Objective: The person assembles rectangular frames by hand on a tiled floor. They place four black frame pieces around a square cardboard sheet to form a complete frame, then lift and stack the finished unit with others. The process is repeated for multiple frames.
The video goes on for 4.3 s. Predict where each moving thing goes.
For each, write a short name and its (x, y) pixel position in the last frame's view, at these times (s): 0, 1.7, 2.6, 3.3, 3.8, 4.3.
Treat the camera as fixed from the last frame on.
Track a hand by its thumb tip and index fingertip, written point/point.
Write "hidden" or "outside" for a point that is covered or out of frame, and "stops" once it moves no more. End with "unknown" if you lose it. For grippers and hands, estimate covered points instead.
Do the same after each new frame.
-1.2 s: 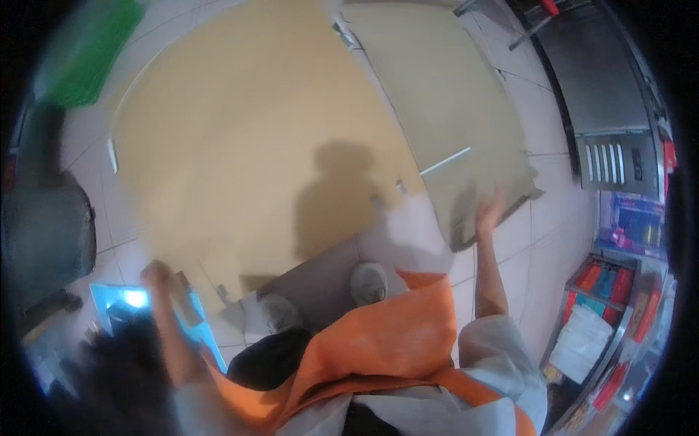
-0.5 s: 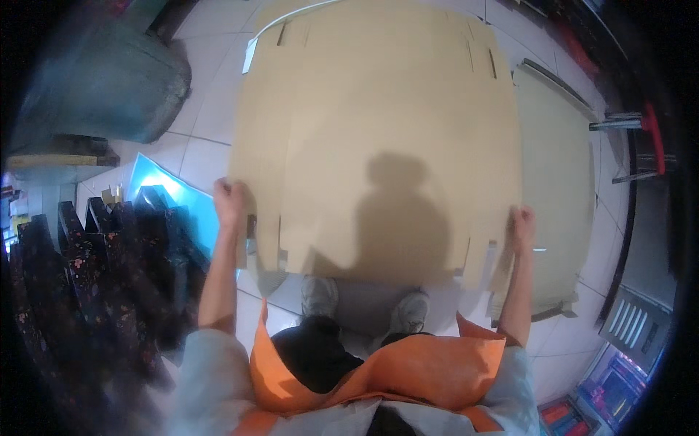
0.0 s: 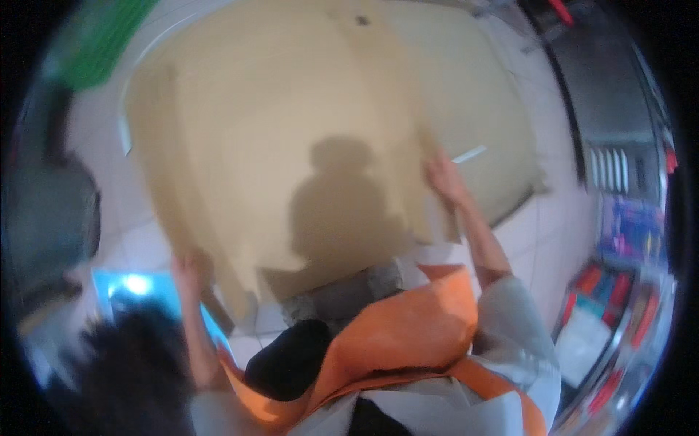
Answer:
tan cardboard box blank with black floral edges: (295, 158) (253, 153) (253, 153) (285, 146) (288, 151) (289, 164)
olive-brown corrugated paper sheet: hidden hidden (247, 141) (158, 31) stops
left hand: (190, 251)/(188, 248) (263, 207)/(239, 192) (205, 242)/(213, 241) (182, 204)/(170, 202) (176, 242)/(175, 249) (179, 263)/(178, 257)

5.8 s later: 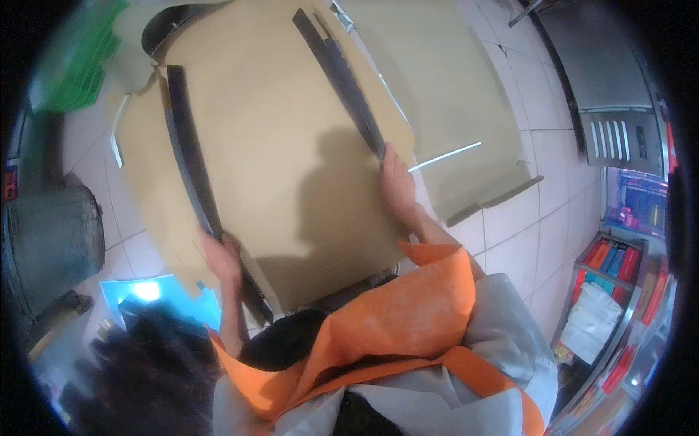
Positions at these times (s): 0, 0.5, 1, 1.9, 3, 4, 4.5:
tan cardboard box blank with black floral edges: (286, 163) (294, 180) (302, 166) (282, 164) (276, 160) (267, 153) (263, 146)
left hand: (225, 237)/(204, 230) (234, 301)/(235, 279) (227, 268)/(229, 249) (275, 227)/(302, 207) (290, 208)/(325, 191) (264, 193)/(261, 180) (264, 238)/(250, 229)
right hand: (390, 175)/(393, 145) (427, 215)/(407, 202) (430, 187)/(410, 172) (346, 198)/(339, 193) (400, 198)/(402, 196) (358, 194)/(335, 171) (352, 186)/(351, 171)

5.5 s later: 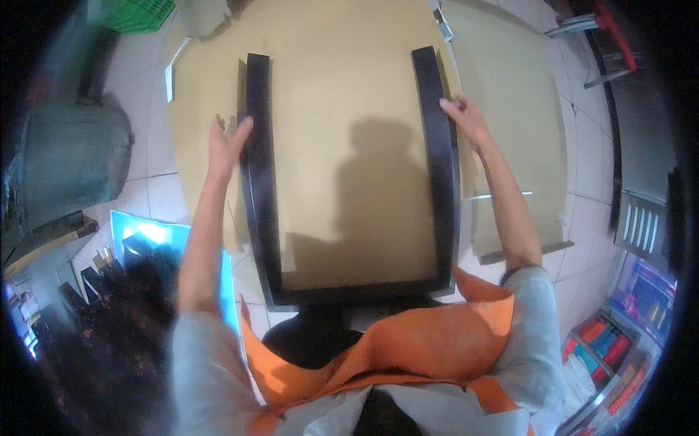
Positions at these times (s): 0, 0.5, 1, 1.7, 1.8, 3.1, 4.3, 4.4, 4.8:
tan cardboard box blank with black floral edges: (349, 185) (353, 183) (362, 185) (365, 186) (363, 186) (372, 182) (364, 189) (366, 188) (373, 183)
left hand: (249, 127)/(230, 119) (262, 129)/(263, 118) (265, 114)/(261, 121) (269, 116)/(253, 115) (268, 116)/(252, 115) (248, 142)/(258, 128) (320, 125)/(330, 101) (322, 126)/(331, 101) (319, 138)/(323, 104)
right hand: (443, 110)/(457, 102) (444, 107)/(449, 94) (439, 105)/(436, 98) (438, 116)/(427, 101) (435, 116)/(427, 105) (461, 121)/(448, 107) (404, 136)/(402, 98) (405, 130)/(402, 99) (421, 135)/(409, 102)

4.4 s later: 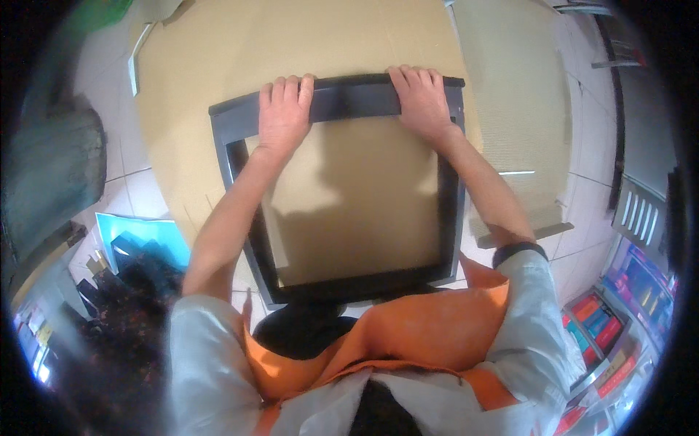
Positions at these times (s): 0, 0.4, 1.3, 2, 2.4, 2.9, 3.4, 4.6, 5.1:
tan cardboard box blank with black floral edges: (349, 191) (353, 188) (349, 186) (394, 127) (538, 110) (530, 131) stops
tan cardboard box blank with black floral edges: (295, 49) (295, 49) (295, 49) (295, 49) (295, 49) (311, 85) (293, 95) (332, 135) (342, 151)
left hand: (300, 103)/(309, 75) (297, 118)/(299, 79) (233, 108)/(230, 86) (268, 216)/(261, 197) (264, 179)/(243, 163) (184, 168)/(177, 174) (169, 182)/(168, 187) (239, 169)/(230, 158) (244, 227)/(233, 212)
right hand: (396, 102)/(392, 68) (414, 109)/(401, 72) (433, 81)/(434, 62) (478, 220)/(475, 215) (530, 194)/(523, 191) (465, 107)/(479, 98) (463, 104)/(474, 96) (446, 152)/(472, 127) (463, 200)/(476, 178)

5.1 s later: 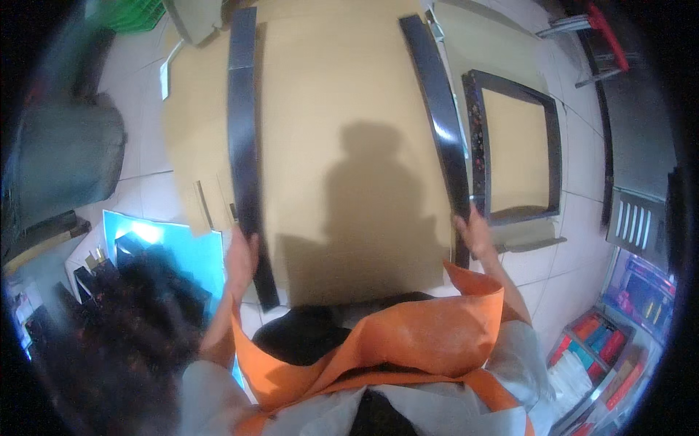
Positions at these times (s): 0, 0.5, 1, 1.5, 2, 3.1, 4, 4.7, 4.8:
tan cardboard box blank with black floral edges: (349, 158) (347, 144) (343, 158) (347, 178) (343, 172) (338, 151) (337, 146) (319, 149) (321, 150)
left hand: (251, 235)/(242, 220) (246, 181)/(239, 172) (268, 186)/(256, 159) (261, 251)/(271, 229) (264, 223)/(259, 215) (252, 210)/(246, 206) (331, 200)/(356, 186) (326, 201)/(365, 191) (326, 201)/(364, 189)
right hand: (457, 216)/(468, 196) (457, 197)/(462, 178) (442, 182)/(451, 159) (439, 185)/(450, 158) (448, 237)/(428, 226) (473, 156)/(458, 154) (416, 182)/(408, 177) (380, 195)/(375, 188) (380, 194)/(376, 185)

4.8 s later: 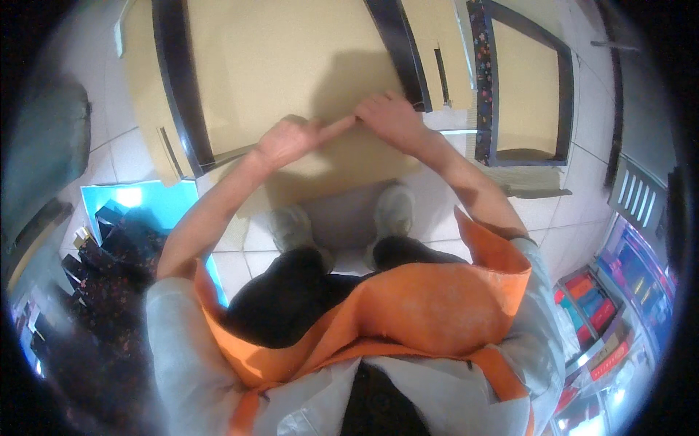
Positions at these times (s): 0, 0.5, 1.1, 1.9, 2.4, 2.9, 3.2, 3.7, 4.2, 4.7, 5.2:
tan cardboard box blank with black floral edges: (295, 76) (288, 77) (276, 58) (270, 39) (317, 85) (328, 113) (321, 117) (322, 123) stops
left hand: (305, 134)/(348, 118) (310, 134)/(346, 117) (312, 109)/(326, 97) (250, 157)/(230, 140) (270, 240)/(257, 218) (226, 137)/(208, 109) (213, 53)/(205, 48) (195, 47)/(200, 49) (219, 55)/(207, 61) (217, 46)/(203, 54) (204, 54)/(193, 48)
right hand: (368, 123)/(362, 113) (411, 165)/(400, 164) (376, 114)/(353, 92) (387, 112)/(390, 97) (419, 199)/(426, 196) (437, 65)/(465, 39) (401, 14)/(417, 6) (412, 25)/(419, 7) (426, 31)/(417, 9) (405, 16)/(409, 14) (411, 15)/(437, 7)

